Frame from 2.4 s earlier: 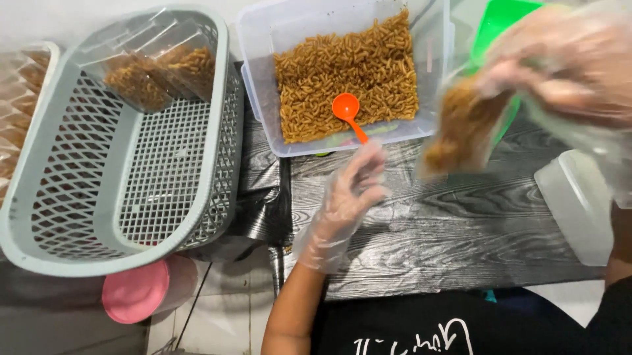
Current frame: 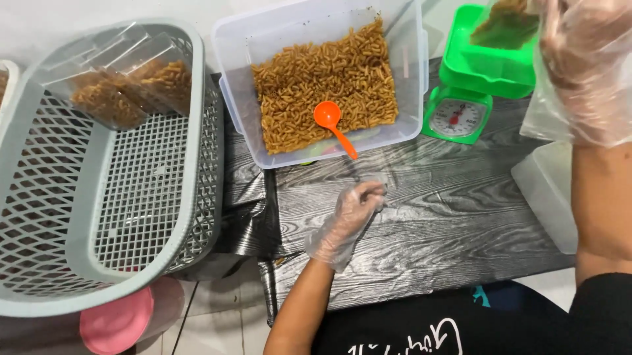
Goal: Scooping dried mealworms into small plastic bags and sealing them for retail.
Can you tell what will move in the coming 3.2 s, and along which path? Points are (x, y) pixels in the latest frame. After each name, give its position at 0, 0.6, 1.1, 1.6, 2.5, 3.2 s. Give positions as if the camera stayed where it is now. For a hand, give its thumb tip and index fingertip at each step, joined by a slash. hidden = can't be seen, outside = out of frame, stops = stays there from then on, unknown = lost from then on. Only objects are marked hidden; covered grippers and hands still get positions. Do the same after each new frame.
small clear plastic bag of mealworms: (507, 24) (488, 64) stops
right hand: outside (502, 80)/(515, 88) (531, 131)/(525, 138) (472, 191)/(453, 195) (509, 58)/(530, 43) (370, 168)/(350, 144)

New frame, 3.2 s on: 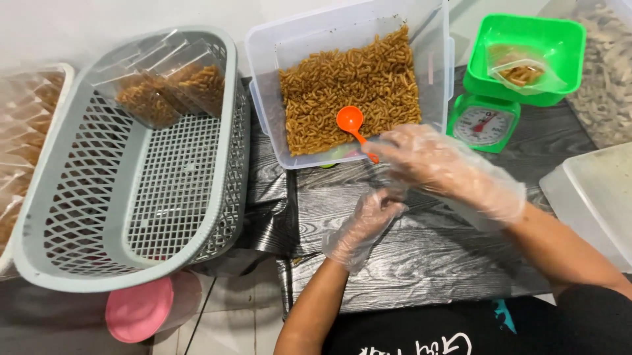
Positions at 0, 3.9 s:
orange plastic scoop: (355, 131) (531, 107)
right hand: (392, 171)/(373, 146) (598, 85)/(575, 96)

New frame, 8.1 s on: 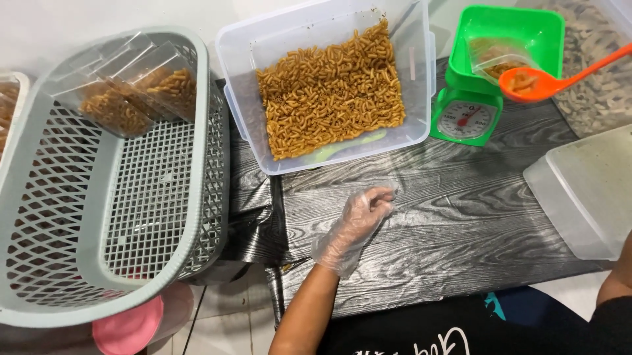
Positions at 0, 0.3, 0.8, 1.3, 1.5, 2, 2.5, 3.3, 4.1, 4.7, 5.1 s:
small clear plastic bag of mealworms: (502, 61) (502, 61) (502, 61) (502, 61) (502, 61) (507, 54) (516, 80) (379, 223) (373, 234) (370, 223) (375, 221)
orange plastic scoop: (561, 83) (494, 79) (378, 100) (353, 133) stops
left hand: (394, 205)/(395, 189) (391, 205)/(394, 189) (392, 205)/(394, 189) (393, 206)/(396, 191) (393, 205)/(396, 190) (393, 205)/(397, 189) (397, 216)/(394, 186) (363, 218)/(397, 194) (389, 217)/(391, 194) (375, 195)/(369, 188) (379, 189)/(376, 184)
right hand: (626, 17)/(609, 20) (567, 34)/(553, 34) (386, 88)/(378, 88) (427, 129)/(399, 102) (493, 78)/(488, 45) (576, 24)/(586, 18) (540, 56)/(539, 64) (408, 186)/(386, 171) (380, 202)/(383, 193) (382, 191)/(383, 189) (385, 189)/(386, 187)

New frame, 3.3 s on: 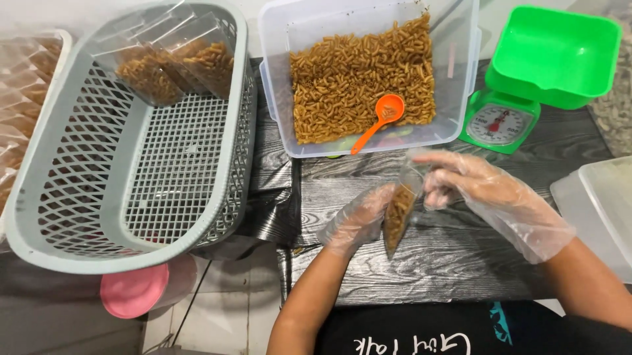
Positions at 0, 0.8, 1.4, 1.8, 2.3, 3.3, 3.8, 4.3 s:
small clear plastic bag of mealworms: (401, 209) (392, 220) (388, 211) (393, 209) (396, 204) (396, 223) (399, 224) (398, 216)
left hand: (385, 203)/(420, 185) (411, 204)/(415, 183) (397, 184)/(391, 177) (403, 177)/(400, 172) (399, 171)/(400, 172) (403, 199)/(409, 199) (408, 192)/(407, 201) (398, 229)/(404, 198)
right hand: (432, 177)/(410, 161) (400, 192)/(403, 184) (401, 183)/(403, 181) (404, 182)/(405, 180) (404, 179)/(404, 176) (400, 195)/(399, 191) (396, 193)/(395, 188) (412, 191)/(405, 172)

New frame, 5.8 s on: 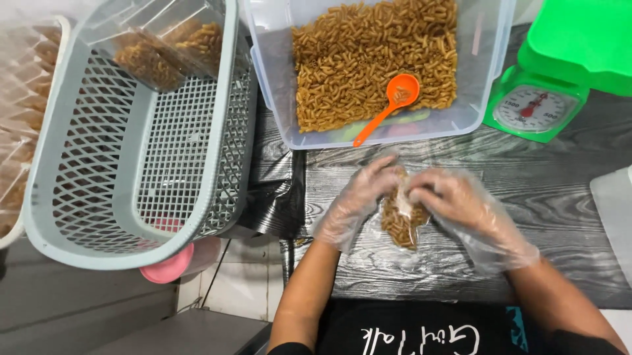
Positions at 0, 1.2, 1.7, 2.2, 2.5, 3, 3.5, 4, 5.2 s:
small clear plastic bag of mealworms: (403, 212) (412, 207) (412, 201) (415, 195) (418, 200) (414, 199) (414, 199) (414, 200) (409, 195)
left hand: (401, 182)/(398, 154) (421, 237)/(433, 179) (416, 228)/(424, 171) (418, 227)/(422, 171) (416, 223)/(425, 179) (413, 223)/(417, 176) (416, 227)/(419, 175) (410, 229)/(416, 177) (389, 189)/(411, 184)
right hand: (411, 195)/(410, 189) (428, 177)/(427, 177) (432, 182)/(426, 183) (433, 168)/(428, 171) (434, 168)/(437, 171) (432, 171)/(428, 167) (425, 174)/(422, 173) (424, 170)/(421, 169) (453, 187)/(453, 183)

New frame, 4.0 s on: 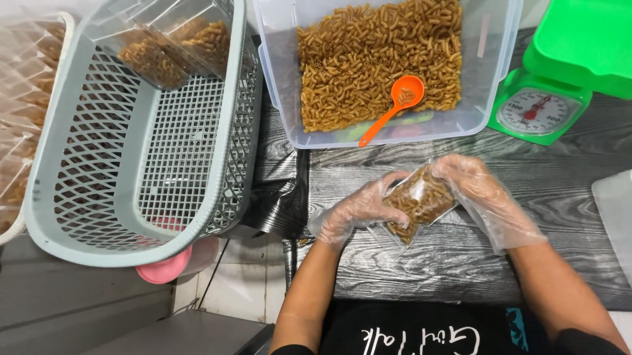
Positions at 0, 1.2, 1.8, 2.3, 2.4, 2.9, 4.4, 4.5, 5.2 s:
small clear plastic bag of mealworms: (419, 200) (414, 194) (422, 191) (411, 194) (410, 196) (413, 196) (186, 54) (189, 59) (194, 51)
left hand: (415, 229)/(421, 177) (394, 189)/(416, 184) (397, 198)/(401, 173) (396, 175)/(383, 149) (399, 178)/(387, 152) (404, 207)/(398, 168) (146, 88)/(118, 108) (145, 97)/(119, 119) (165, 126)/(171, 107)
right hand: (429, 170)/(426, 169) (457, 188)/(457, 184) (451, 164)/(453, 157) (426, 197)/(425, 186) (422, 212)/(424, 197) (392, 226)/(397, 203) (122, 29)/(124, 48) (127, 39)/(131, 53) (105, 42)/(85, 26)

